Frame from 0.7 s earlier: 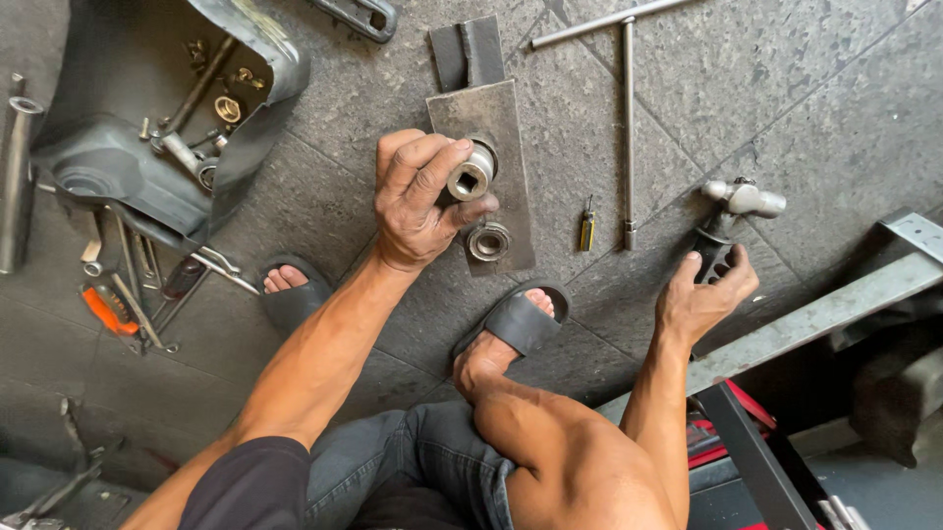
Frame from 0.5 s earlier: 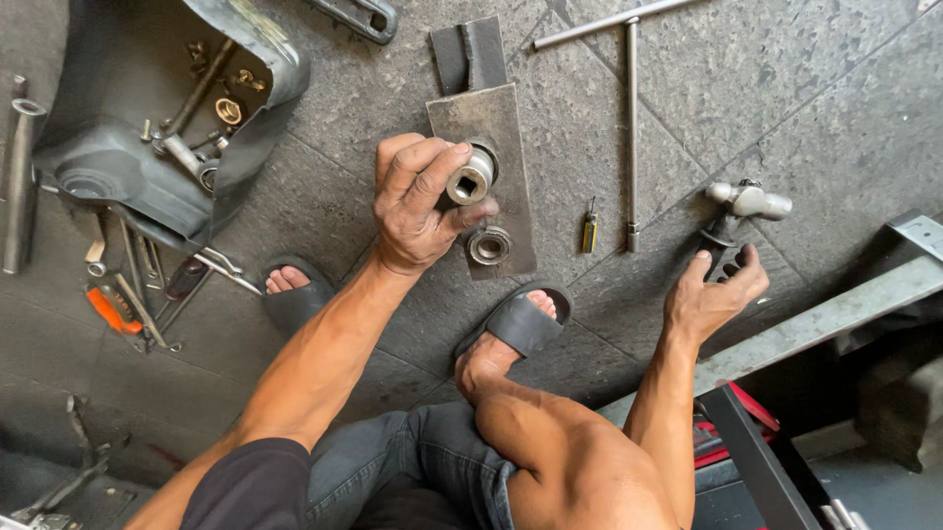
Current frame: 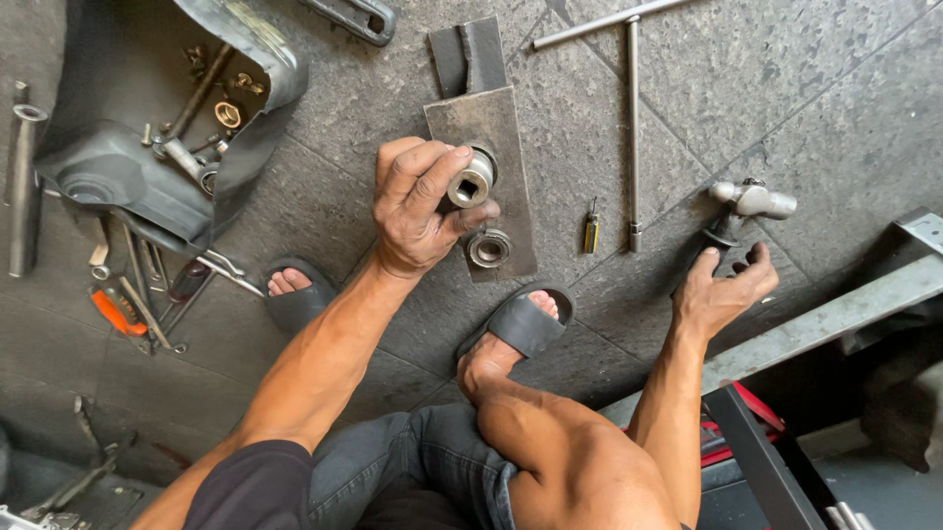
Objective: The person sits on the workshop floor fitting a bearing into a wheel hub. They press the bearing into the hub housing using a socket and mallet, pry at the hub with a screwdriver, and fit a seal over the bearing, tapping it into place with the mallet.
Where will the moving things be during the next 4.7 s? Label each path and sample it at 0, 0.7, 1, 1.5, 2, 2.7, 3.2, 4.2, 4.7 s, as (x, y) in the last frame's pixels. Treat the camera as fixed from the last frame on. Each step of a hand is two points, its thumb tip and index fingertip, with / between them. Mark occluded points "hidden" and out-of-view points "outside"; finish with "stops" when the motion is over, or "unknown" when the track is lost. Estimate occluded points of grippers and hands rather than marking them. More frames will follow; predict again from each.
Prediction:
ball-peen hammer with black grip: (728, 228) (728, 226) (735, 226) (623, 306) (522, 307) (681, 200) (680, 237) stops
large steel socket: (471, 181) (471, 181) (472, 179) (473, 180) (474, 178) (417, 166) (371, 191) (345, 215) (345, 215)
thin metal bearing ring: hidden hidden hidden hidden hidden (479, 155) (479, 155) (490, 163) (503, 205)
left hand: (500, 212)/(466, 152) (502, 211)/(469, 151) (502, 207)/(469, 148) (505, 205)/(471, 147) (506, 197)/(471, 146) (446, 168)/(437, 111) (413, 174)/(370, 169) (494, 200)/(473, 127) (503, 241)/(488, 163)
right hand: (720, 233)/(776, 224) (701, 221)/(756, 211) (700, 227)/(752, 216) (596, 341)/(656, 278) (538, 361)/(558, 270) (646, 206)/(714, 170) (558, 199)/(607, 134) (587, 246)/(590, 242) (551, 221)/(534, 200)

